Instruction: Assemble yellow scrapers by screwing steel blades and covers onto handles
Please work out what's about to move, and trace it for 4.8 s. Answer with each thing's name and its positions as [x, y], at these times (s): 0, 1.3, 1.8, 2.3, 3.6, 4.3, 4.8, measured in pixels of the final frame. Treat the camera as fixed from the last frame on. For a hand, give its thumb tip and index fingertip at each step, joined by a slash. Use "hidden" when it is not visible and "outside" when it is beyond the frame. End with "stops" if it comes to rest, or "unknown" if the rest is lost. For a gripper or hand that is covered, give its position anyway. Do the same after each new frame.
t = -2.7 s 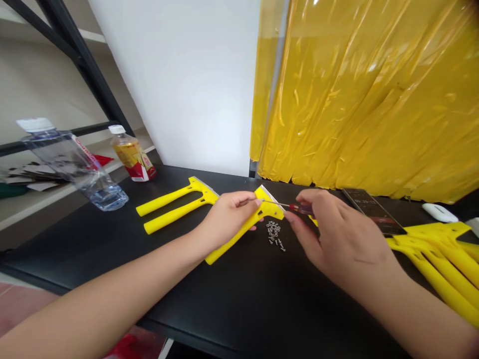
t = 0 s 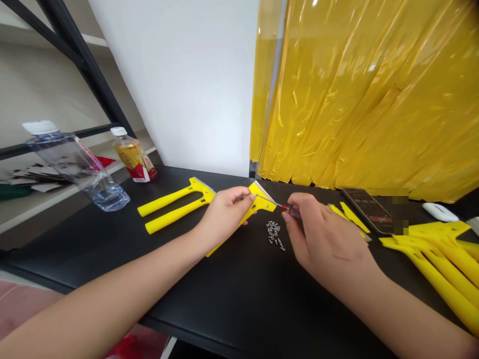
small red-handled screwdriver: [283, 207] [284, 210] [325, 177] [307, 191] [295, 195] [294, 219] [299, 213]
assembled yellow scraper: [241, 220] [239, 203] [231, 200] [230, 205] [199, 224] stops
left hand: [260, 197]/[258, 207] [251, 192]/[251, 196] [236, 191]/[241, 177] [242, 200]/[241, 189] [264, 207]/[271, 201] [268, 216]/[276, 211] [260, 216]/[262, 219]
right hand: [287, 215]/[293, 218] [284, 211]/[281, 217] [319, 182]/[316, 184] [302, 192]/[301, 191] [301, 203]/[289, 205] [300, 212]/[281, 217] [305, 205]/[288, 202]

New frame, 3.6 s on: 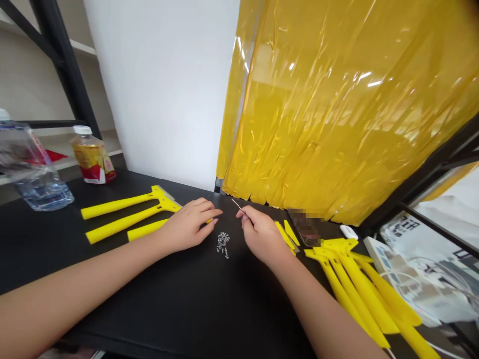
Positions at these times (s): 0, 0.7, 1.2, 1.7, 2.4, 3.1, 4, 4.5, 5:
small red-handled screwdriver: [242, 211] [238, 232] [243, 226] [236, 230] hidden hidden hidden [333, 286] [309, 255]
yellow scraper handle: hidden hidden hidden hidden hidden hidden hidden [335, 289] [314, 272]
left hand: [216, 220]/[224, 215] [217, 228]/[226, 224] [210, 227]/[212, 231] [211, 223]/[205, 232] [210, 219]/[209, 228] [209, 219]/[211, 226] [212, 219]/[205, 232] [216, 224]/[214, 235] [221, 232]/[222, 241]
right hand: [246, 218]/[237, 219] [244, 226]/[227, 229] [249, 221]/[235, 217] [241, 224]/[227, 225] [244, 224]/[232, 224] [245, 225]/[233, 224] [251, 214]/[244, 209] [327, 273]/[337, 282] [302, 261]/[315, 267]

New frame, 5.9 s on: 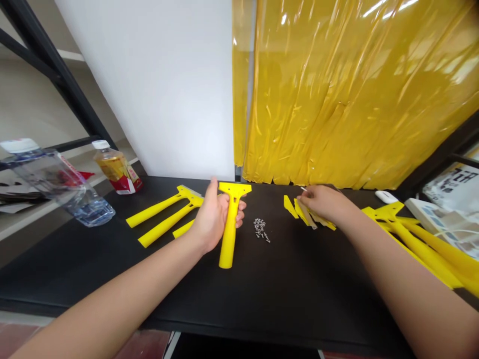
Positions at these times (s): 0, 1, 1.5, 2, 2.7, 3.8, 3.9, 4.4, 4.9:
small red-handled screwdriver: [305, 189] [306, 194] hidden hidden [312, 184] [279, 207] stops
yellow scraper handle: [231, 219] [232, 224] [237, 243] [232, 251] [235, 241] [227, 246] stops
steel blade: [308, 215] [311, 217] [274, 213] [266, 218] [265, 197] [252, 206] [255, 209] stops
left hand: [220, 176]/[243, 197] [251, 197]/[243, 206] [270, 221]/[262, 228] [269, 227]/[258, 239] [263, 222]/[258, 217] [256, 206]/[249, 227] [259, 209]/[249, 231] [262, 211]/[252, 230] [262, 211]/[255, 225]
right hand: [300, 197]/[305, 201] [306, 204]/[313, 206] [263, 211]/[276, 221] [259, 216]/[271, 227] [284, 190]/[289, 197] [265, 219]/[273, 226] [263, 215]/[267, 224] stops

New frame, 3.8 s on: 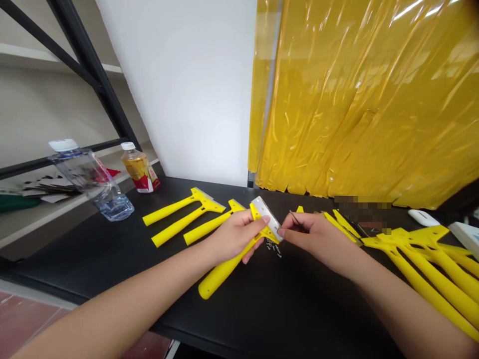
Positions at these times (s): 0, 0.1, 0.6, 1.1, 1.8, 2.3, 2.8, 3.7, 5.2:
small red-handled screwdriver: [295, 218] [297, 218] [294, 222] [296, 221] [308, 213] [305, 205] [299, 201] [285, 213] [295, 208]
steel blade: [268, 218] [272, 222] [272, 225] [274, 224] [272, 223] [275, 228] [274, 227] [268, 211] [276, 216]
yellow blade cover plate: [300, 210] [300, 210] [300, 210] [300, 210] [301, 218] [305, 220] [301, 218] [263, 222] [271, 223]
left hand: [270, 215]/[262, 238] [273, 219]/[262, 242] [277, 222]/[264, 241] [276, 221]/[267, 236] [274, 220]/[264, 236] [277, 226]/[268, 241] [275, 225]/[267, 240] [280, 231]/[266, 243] [275, 225]/[272, 231]
right hand: [279, 231]/[287, 239] [277, 227]/[281, 236] [276, 230]/[283, 239] [275, 229]/[280, 239] [299, 217]/[309, 221] [298, 220]/[305, 218] [291, 214]/[299, 214] [260, 221]/[277, 227] [273, 214]/[270, 220]

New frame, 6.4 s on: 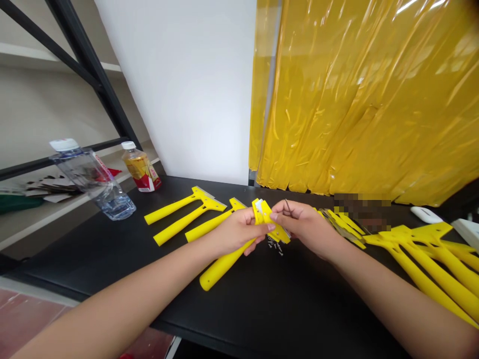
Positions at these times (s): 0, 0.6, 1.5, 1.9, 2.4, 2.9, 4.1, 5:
small red-handled screwdriver: [288, 207] [304, 211] [285, 208] [293, 220] [301, 231] [302, 231] [296, 234] [302, 232]
steel blade: [261, 207] [312, 230] [276, 224] [273, 225] [269, 218] [268, 217] [268, 222] [266, 214]
yellow blade cover plate: [274, 221] [307, 244] [307, 244] [307, 244] [310, 243] [309, 242] [297, 238] [303, 238]
left hand: [279, 226]/[265, 230] [276, 226]/[266, 235] [280, 226]/[267, 237] [279, 224]/[267, 238] [273, 220]/[262, 233] [271, 219]/[259, 234] [271, 225]/[256, 237] [268, 216]/[259, 228]
right hand: [272, 214]/[274, 219] [303, 227]/[315, 226] [268, 220]/[281, 224] [283, 233]/[293, 237] [307, 248]/[307, 241] [309, 247]/[307, 240] [303, 243]/[299, 239] [311, 246]/[305, 237]

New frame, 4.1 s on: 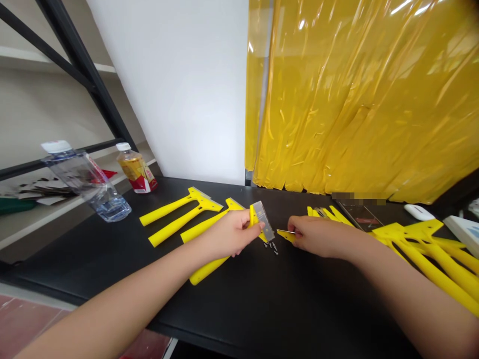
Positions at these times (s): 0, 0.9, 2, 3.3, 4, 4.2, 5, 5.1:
small red-handled screwdriver: [292, 233] [298, 231] hidden [277, 209] [285, 203] stops
steel blade: [263, 221] [261, 213] [262, 217] [272, 228] [267, 216] [268, 215] [273, 220] [272, 220]
yellow blade cover plate: [292, 237] [298, 237] [278, 207] [260, 223] [264, 212] [265, 212] [263, 220] [263, 220]
left hand: [267, 225]/[252, 237] [263, 216]/[254, 228] [265, 218]/[257, 230] [269, 219]/[262, 232] [261, 212]/[260, 224] [263, 214]/[265, 221] [267, 218]/[264, 226] [267, 218]/[264, 226]
right hand: [299, 242]/[295, 238] [307, 245]/[301, 236] [276, 205]/[287, 209] [259, 227]/[268, 223] [266, 214]/[269, 217] stops

